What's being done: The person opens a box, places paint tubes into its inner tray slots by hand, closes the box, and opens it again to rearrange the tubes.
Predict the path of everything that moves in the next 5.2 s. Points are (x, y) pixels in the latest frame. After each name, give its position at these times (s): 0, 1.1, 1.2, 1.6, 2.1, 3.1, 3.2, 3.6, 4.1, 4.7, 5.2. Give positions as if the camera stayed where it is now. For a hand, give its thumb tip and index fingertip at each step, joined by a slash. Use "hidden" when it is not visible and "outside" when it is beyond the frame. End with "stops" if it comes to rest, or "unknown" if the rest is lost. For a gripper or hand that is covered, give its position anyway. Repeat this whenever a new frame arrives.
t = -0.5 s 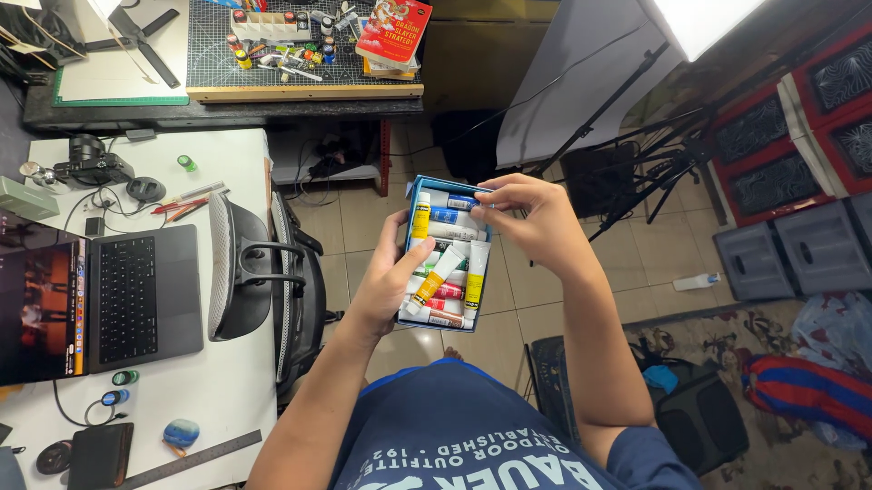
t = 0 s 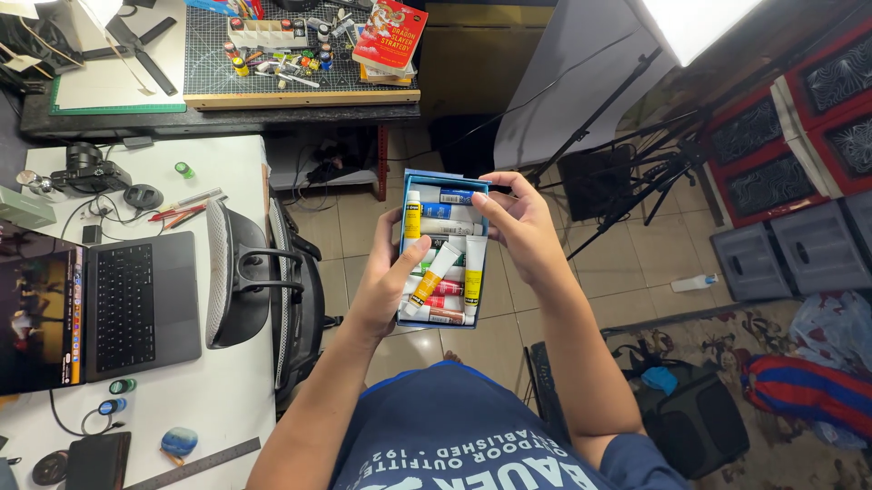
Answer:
blue box with hinged lid: (443, 252) (436, 256) (435, 254) (438, 253) (440, 252) (451, 266) (451, 266) (450, 269) (442, 256) (432, 254) (442, 253)
white paint tube with dark blue label: (450, 197) (440, 200) (440, 198) (445, 192) (441, 198) (467, 214) (467, 212) (470, 210) (444, 198) (426, 201) (433, 199)
white paint tube with lemon yellow label: (473, 276) (466, 281) (467, 279) (469, 276) (471, 277) (480, 298) (479, 298) (480, 302) (474, 285) (471, 276) (491, 208)
white paint tube with orange-yellow label: (432, 278) (425, 284) (426, 282) (431, 278) (431, 277) (444, 295) (443, 295) (445, 298) (432, 286) (435, 283) (434, 275)
left hand: (422, 241)/(415, 211) (421, 244)/(398, 186) (421, 243)/(397, 185) (420, 239)/(403, 187) (389, 224)/(412, 197) (418, 232)/(447, 221) (417, 231)/(448, 222) (417, 232)/(450, 227) (401, 226)/(444, 225) (394, 222)/(426, 218) (411, 243)/(425, 219)
right hand: (477, 197)/(482, 182) (478, 202)/(480, 188) (474, 209)/(479, 187) (476, 205)/(477, 189) (472, 209)/(472, 191) (446, 227)/(450, 205) (446, 225)/(451, 203) (450, 222)/(453, 190) (473, 220)/(465, 203) (462, 251)/(469, 237) (512, 176)/(510, 176)

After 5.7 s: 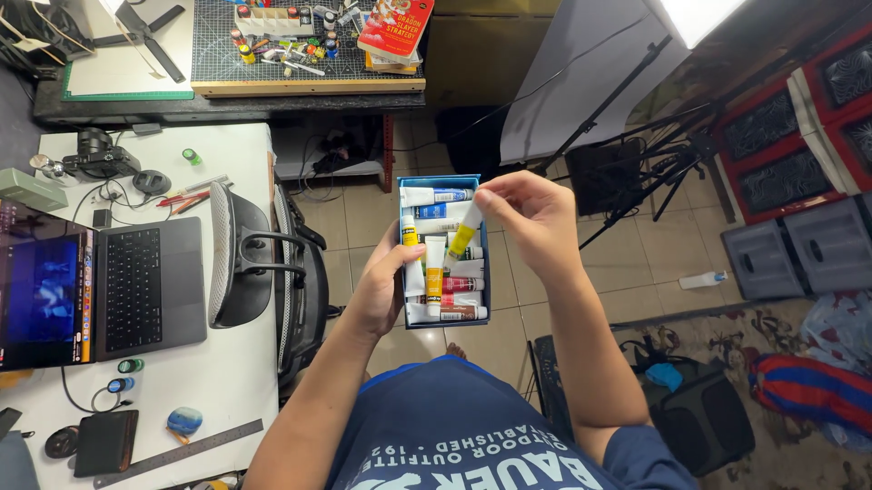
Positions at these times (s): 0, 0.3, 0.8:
white paint tube with lemon yellow label: (465, 234) (451, 246) (438, 253)
left hand: (417, 247)/(431, 216) (422, 249)/(434, 218) (369, 214)/(429, 218)
right hand: (481, 196)/(481, 191) (466, 199)/(473, 188) (516, 165)/(462, 166)

